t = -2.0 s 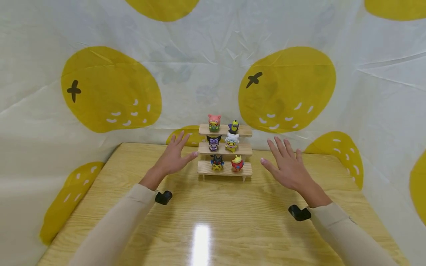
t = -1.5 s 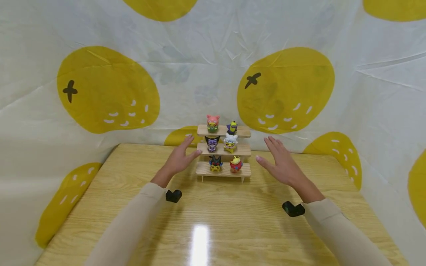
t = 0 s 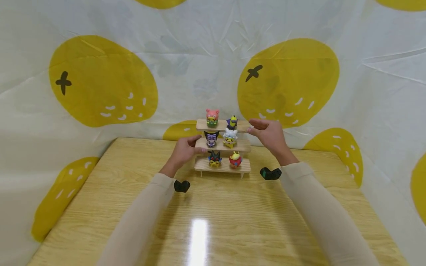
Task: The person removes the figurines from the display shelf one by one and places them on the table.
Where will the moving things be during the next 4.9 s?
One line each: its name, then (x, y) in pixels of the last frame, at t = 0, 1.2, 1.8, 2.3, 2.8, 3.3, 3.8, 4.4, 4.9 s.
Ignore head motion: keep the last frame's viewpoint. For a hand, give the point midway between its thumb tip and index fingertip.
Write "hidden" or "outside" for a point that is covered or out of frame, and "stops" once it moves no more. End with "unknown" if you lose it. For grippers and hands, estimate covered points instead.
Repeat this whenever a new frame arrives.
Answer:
purple and yellow figurine: (232, 123) (232, 123) (233, 122) (237, 118) (239, 121) (236, 127) (229, 138) (222, 150) (214, 156)
right hand: (255, 125) (237, 119) (236, 119) (241, 113) (242, 116) (240, 122) (234, 134) (225, 147) (218, 153)

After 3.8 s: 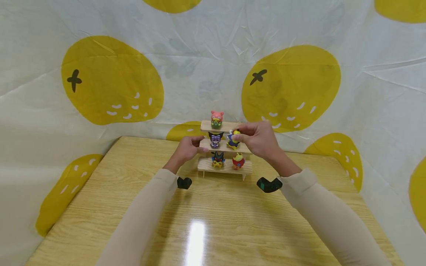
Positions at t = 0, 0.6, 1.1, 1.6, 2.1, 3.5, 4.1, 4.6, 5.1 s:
purple and yellow figurine: (234, 138) (227, 150) (220, 155) (213, 163) (206, 169) (201, 176) (200, 177) (199, 179) (200, 181)
right hand: (238, 135) (230, 147) (223, 153) (215, 162) (209, 167) (202, 174) (202, 176) (201, 178) (201, 181)

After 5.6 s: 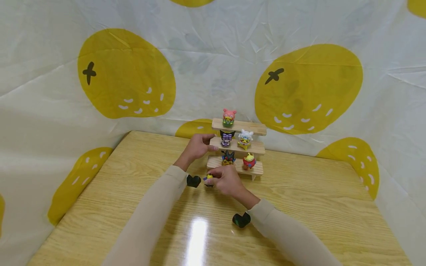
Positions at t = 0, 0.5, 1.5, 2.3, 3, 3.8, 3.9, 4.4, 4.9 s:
right hand: (211, 180) (210, 180) (210, 187) (213, 183) (222, 172) (233, 143) (234, 142) (237, 133) (240, 126)

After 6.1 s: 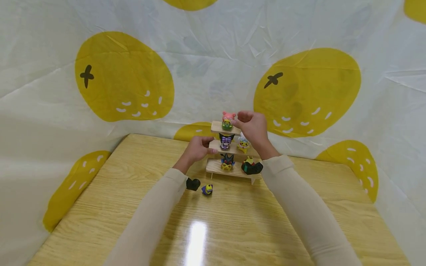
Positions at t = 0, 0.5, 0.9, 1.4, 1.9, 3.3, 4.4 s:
pink and green figurine: (228, 121) (228, 121) (228, 121) (228, 122) (230, 121) (232, 125) (231, 135)
right hand: (241, 117) (238, 115) (236, 116) (233, 118) (235, 117) (237, 121) (235, 132)

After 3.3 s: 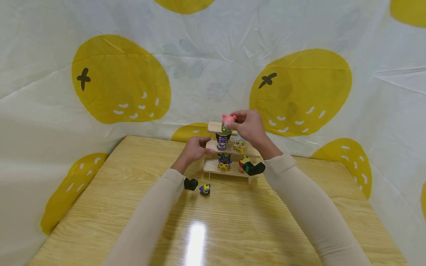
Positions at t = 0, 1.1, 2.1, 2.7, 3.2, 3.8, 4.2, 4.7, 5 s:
pink and green figurine: (228, 124) (227, 134) (226, 142) (226, 146) (226, 152) (226, 157) (226, 160) (227, 164) (228, 165)
right hand: (232, 121) (231, 132) (230, 139) (232, 145) (231, 149) (231, 155) (232, 160) (233, 162) (233, 164)

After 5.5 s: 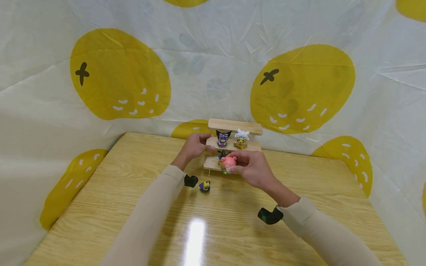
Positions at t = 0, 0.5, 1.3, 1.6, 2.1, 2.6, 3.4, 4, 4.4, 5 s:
pink and green figurine: (228, 165) (227, 168) (226, 173) (226, 176) (225, 178) (224, 179) (223, 181) stops
right hand: (233, 164) (232, 168) (230, 173) (230, 175) (229, 177) (228, 178) (228, 181) stops

